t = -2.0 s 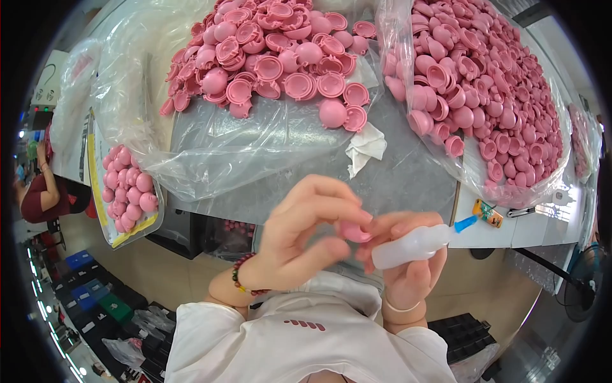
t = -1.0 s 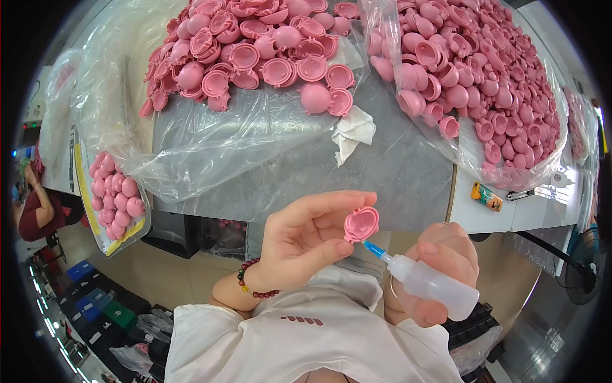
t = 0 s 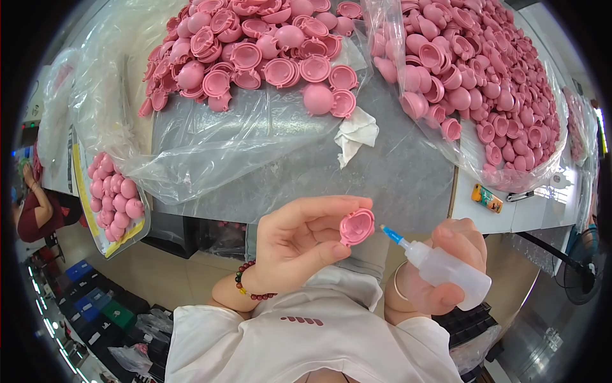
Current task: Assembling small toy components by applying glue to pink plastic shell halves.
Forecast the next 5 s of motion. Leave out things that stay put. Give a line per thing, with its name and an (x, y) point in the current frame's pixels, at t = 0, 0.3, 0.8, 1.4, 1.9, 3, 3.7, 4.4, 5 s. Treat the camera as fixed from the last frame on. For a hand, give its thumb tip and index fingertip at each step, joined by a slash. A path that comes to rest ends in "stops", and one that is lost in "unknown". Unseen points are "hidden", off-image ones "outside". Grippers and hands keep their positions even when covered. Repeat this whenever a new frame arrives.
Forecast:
glue bottle with blue nozzle: (447, 272) (448, 286) (402, 146) (402, 146) (402, 146) (404, 144) (462, 228) (415, 254) (444, 298)
pink rimmed shell half: (357, 227) (354, 224) (344, 227) (347, 239) (351, 226) (311, 238) hidden hidden hidden
pink domed shell half: (451, 128) (451, 128) (451, 128) (392, 194) (394, 215) (305, 240) hidden hidden hidden
left hand: (345, 253)/(353, 204) (342, 246)/(339, 192) (336, 250)/(338, 203) (330, 257)/(344, 201) (347, 255)/(344, 203) (291, 258)/(326, 216) (135, 145)/(131, 125) (364, 269)/(352, 227) (350, 262)/(354, 211)
right hand: (448, 318)/(440, 229) (443, 314)/(452, 242) (455, 157)/(477, 141) (411, 202)/(400, 195) (395, 223)/(407, 197) (387, 164)/(414, 136) (455, 234)/(462, 202) (411, 287)/(395, 235) (425, 349)/(432, 261)

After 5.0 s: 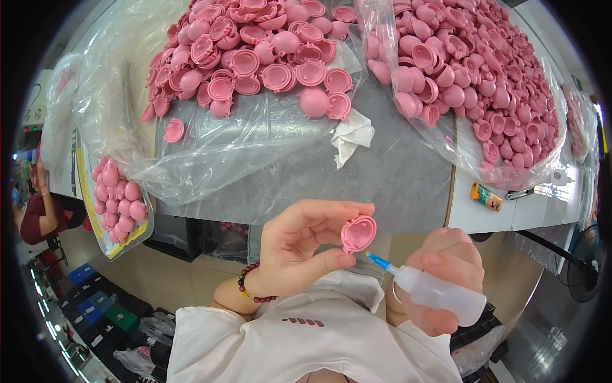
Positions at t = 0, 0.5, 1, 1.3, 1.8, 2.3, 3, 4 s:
glue bottle with blue nozzle: (440, 294) (434, 293) (442, 281) (444, 279) (445, 164) (395, 142) (395, 142) (395, 148)
pink rimmed shell half: (359, 234) (358, 234) (361, 238) (351, 234) (349, 230) (341, 226) (361, 233) (268, 242)
pink domed shell half: hidden hidden hidden hidden hidden (495, 152) (385, 245) (268, 242)
left hand: (348, 261)/(351, 210) (350, 266)/(348, 212) (353, 271)/(350, 217) (345, 268)/(334, 218) (332, 254)/(345, 199) (331, 257)/(332, 206) (353, 256)/(353, 213) (263, 243)/(250, 205)
right hand: (422, 347)/(428, 258) (421, 344)/(422, 253) (442, 333)/(430, 239) (448, 327)/(433, 239) (450, 180)/(460, 154) (492, 158)/(508, 142) (386, 241)/(396, 222) (389, 166)/(410, 142)

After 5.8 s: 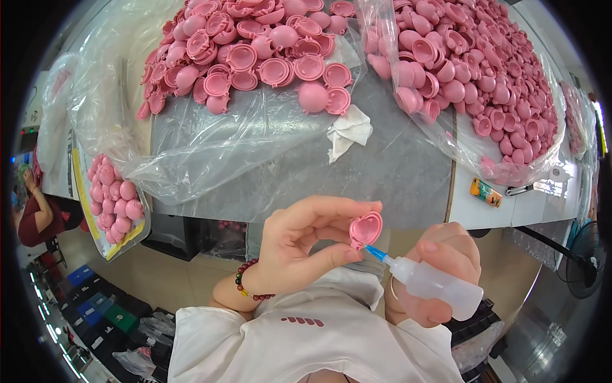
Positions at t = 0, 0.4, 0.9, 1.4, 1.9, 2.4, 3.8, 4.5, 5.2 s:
glue bottle with blue nozzle: (436, 286) (444, 276) (453, 273) (458, 279) (414, 142) stops
pink rimmed shell half: (365, 229) (368, 232) (366, 236) (362, 228) (336, 238) (343, 228) (357, 233) (366, 232) (318, 232)
pink domed shell half: hidden hidden hidden hidden hidden (520, 160) (375, 230) (369, 235) (324, 232)
left hand: (358, 260)/(358, 208) (360, 263)/(363, 211) (358, 263)/(361, 215) (352, 252)/(359, 222) (318, 260)/(340, 203) (321, 244)/(350, 189) (354, 253)/(357, 214) (363, 257)/(368, 216) (301, 249)/(339, 203)
right hand: (419, 340)/(428, 247) (450, 331)/(435, 231) (452, 327)/(441, 226) (466, 325)/(475, 230) (446, 163)/(476, 140) (516, 149)/(527, 137) (367, 251)/(389, 211) (364, 246)/(387, 221) (414, 157)/(444, 129)

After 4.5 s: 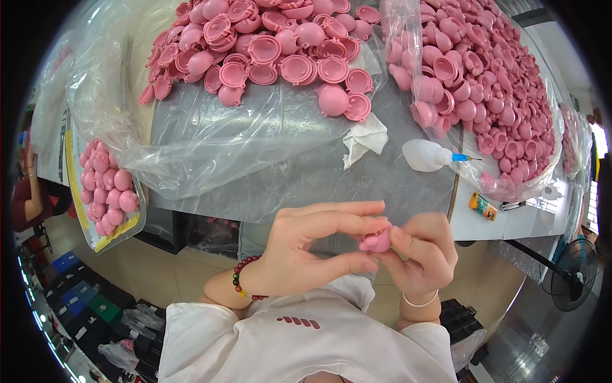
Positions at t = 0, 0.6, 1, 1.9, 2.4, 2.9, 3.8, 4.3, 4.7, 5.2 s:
glue bottle with blue nozzle: (427, 155) (428, 155) (441, 181) (430, 192) (429, 234) (412, 273) (399, 230) stops
orange and green lighter: (483, 206) (483, 206) (483, 206) (483, 206) (483, 206) (482, 210) (413, 240) (414, 240) (417, 240) (483, 268)
pink rimmed shell half: (376, 239) (340, 239) (316, 242) (165, 196) hidden hidden hidden hidden hidden hidden
pink domed shell half: (376, 241) (340, 239) (316, 242) (165, 196) hidden hidden hidden hidden hidden hidden
left hand: (368, 262)/(377, 223) (321, 256)/(353, 210) (272, 247)/(343, 214) (170, 209)/(157, 179) (122, 212)/(93, 162) (405, 275)/(411, 261) (394, 236)/(393, 225) stops
right hand: (369, 252)/(395, 229) (422, 169)/(451, 145) (430, 179)/(440, 163) (419, 194)/(428, 178) (417, 240)/(428, 208) (482, 220)/(491, 213) (419, 236)/(409, 237) (418, 235)/(409, 237) (424, 238)/(410, 242) (487, 271)/(481, 260)

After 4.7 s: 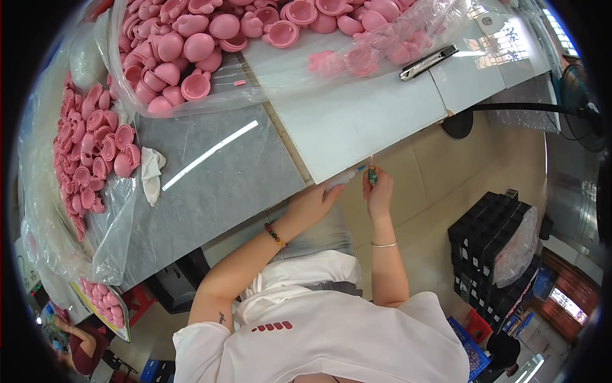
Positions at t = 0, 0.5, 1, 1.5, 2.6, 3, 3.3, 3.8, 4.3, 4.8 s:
glue bottle with blue nozzle: (340, 179) (347, 178) (346, 178) hidden (215, 147) (213, 146) (221, 136) (271, 165) (252, 269) (255, 268)
orange and green lighter: (372, 175) (456, 168) (353, 101) stops
pink rimmed shell half: hidden hidden hidden hidden (91, 213) (91, 212) (92, 258) (157, 242) (186, 255) (188, 259)
left hand: (339, 190)/(334, 178) (340, 190)/(334, 181) (343, 189)/(340, 177) (345, 192)/(343, 182) (106, 218)/(95, 213) (96, 215)/(90, 210) (85, 269)/(88, 247) (168, 259)/(155, 226) (200, 283)/(170, 238) (205, 298)/(174, 242)
right hand: (381, 167)/(368, 180) (466, 167)/(451, 157) (364, 121)/(368, 89) (388, 191)/(380, 188) (163, 170)/(186, 131) (163, 162)/(185, 132) (172, 138)/(191, 123) (256, 162)/(224, 125) (277, 338)/(205, 229) (278, 334)/(209, 235)

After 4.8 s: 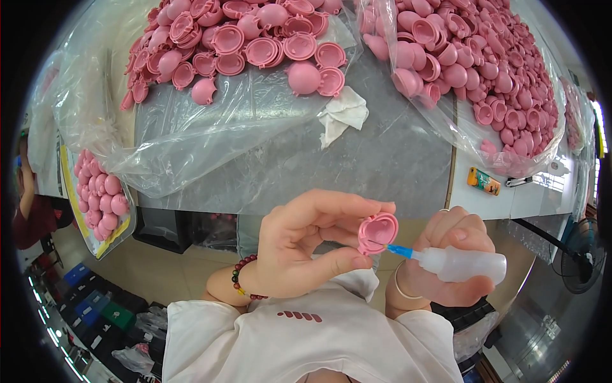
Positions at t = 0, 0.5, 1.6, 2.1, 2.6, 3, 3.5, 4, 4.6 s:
glue bottle with blue nozzle: (461, 264) (461, 264) (400, 121) (409, 123) (409, 123) (409, 123) (409, 123) (427, 142) (430, 168)
pink rimmed shell half: (378, 233) (377, 233) (336, 248) (373, 236) (369, 224) (374, 236) (358, 227) (308, 221) hidden
pink domed shell half: hidden hidden hidden (482, 167) (411, 191) (387, 237) (356, 219) (308, 221) hidden
left hand: (368, 277)/(367, 208) (368, 277)/(367, 208) (302, 257)/(330, 211) (351, 273)/(358, 197) (353, 253)/(360, 187) (369, 254)/(377, 211) (365, 265)/(362, 203) (285, 250)/(325, 193) (84, 176)/(73, 172)
right hand: (483, 305)/(453, 230) (481, 304)/(456, 223) (421, 138)/(443, 113) (475, 163)/(471, 152) (417, 204)/(423, 176) (378, 269)/(397, 214) (412, 225)/(446, 180) (415, 149)/(425, 128) (422, 175)/(427, 153)

